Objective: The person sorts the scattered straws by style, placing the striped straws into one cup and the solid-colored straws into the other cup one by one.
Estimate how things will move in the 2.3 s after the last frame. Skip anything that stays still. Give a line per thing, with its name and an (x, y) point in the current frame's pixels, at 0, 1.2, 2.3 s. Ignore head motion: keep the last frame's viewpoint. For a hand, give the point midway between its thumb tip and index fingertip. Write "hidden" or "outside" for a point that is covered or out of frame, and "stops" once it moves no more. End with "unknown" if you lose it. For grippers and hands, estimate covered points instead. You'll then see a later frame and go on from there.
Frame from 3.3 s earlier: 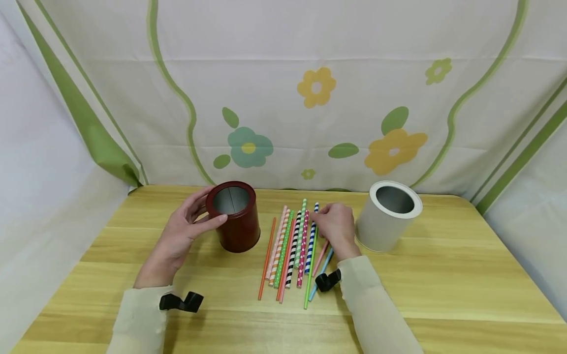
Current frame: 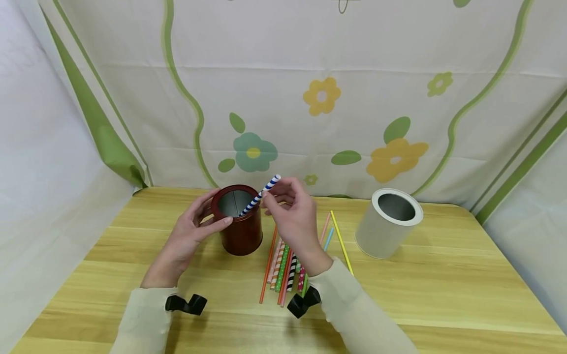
blue and white striped straw: (259, 198) (249, 201) (248, 192)
right hand: (265, 190) (248, 203) (297, 208)

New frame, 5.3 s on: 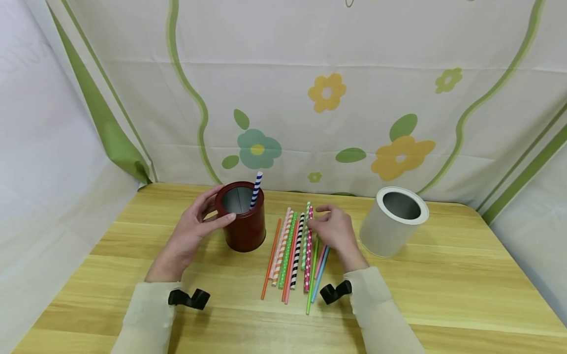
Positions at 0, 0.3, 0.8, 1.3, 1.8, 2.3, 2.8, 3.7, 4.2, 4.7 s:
pink polka-dot straw: (308, 251) (310, 243) (311, 218) (311, 203) (303, 189) (287, 183) (268, 192) (258, 199) stops
right hand: (313, 216) (311, 209) (323, 187) (333, 179) (333, 173) (312, 174) (282, 182) (259, 195) (256, 197) (262, 198)

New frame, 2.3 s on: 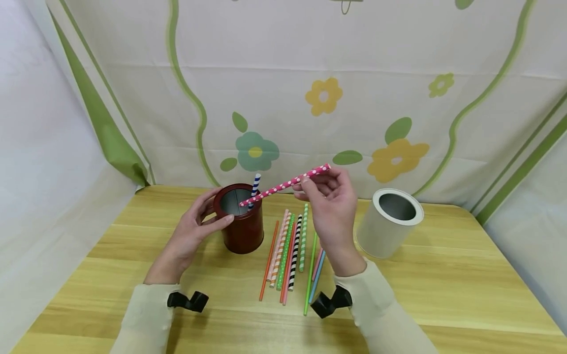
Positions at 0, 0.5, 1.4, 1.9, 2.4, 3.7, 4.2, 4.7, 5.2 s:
pink polka-dot straw: (285, 185) (266, 194) (256, 200) (255, 200) stops
right hand: (309, 175) (280, 184) (258, 197) (254, 199) (260, 199) (306, 211) (306, 219) stops

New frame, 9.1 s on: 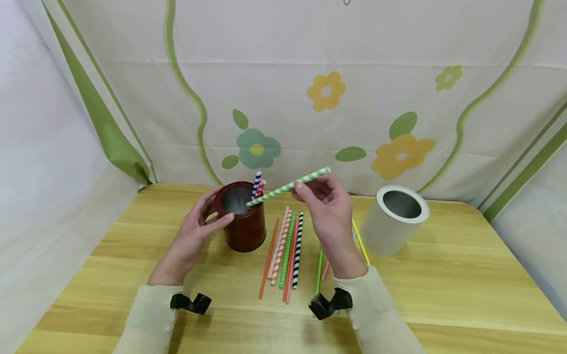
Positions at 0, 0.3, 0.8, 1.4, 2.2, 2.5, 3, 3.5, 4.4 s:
green and white striped straw: (289, 187) (277, 187) (264, 190) (258, 192) stops
right hand: (300, 184) (284, 184) (265, 189) (255, 196) (256, 197) (262, 198) (288, 209) (299, 222) (299, 231)

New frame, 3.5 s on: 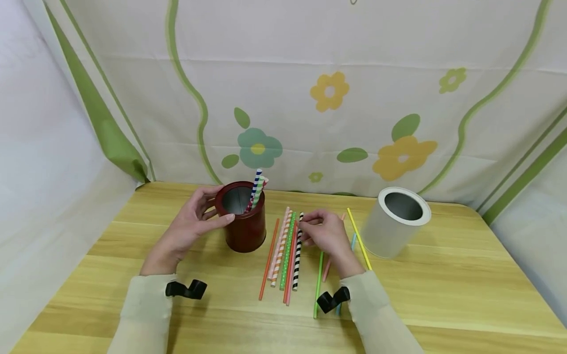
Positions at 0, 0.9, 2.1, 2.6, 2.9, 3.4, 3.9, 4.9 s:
black and white striped straw: (298, 252) (296, 249) (305, 247) (309, 247) (307, 244) (314, 233) (316, 220) (312, 185)
right hand: (301, 223) (300, 231) (301, 232) (301, 232) (305, 225) (311, 211) (317, 199) (330, 176)

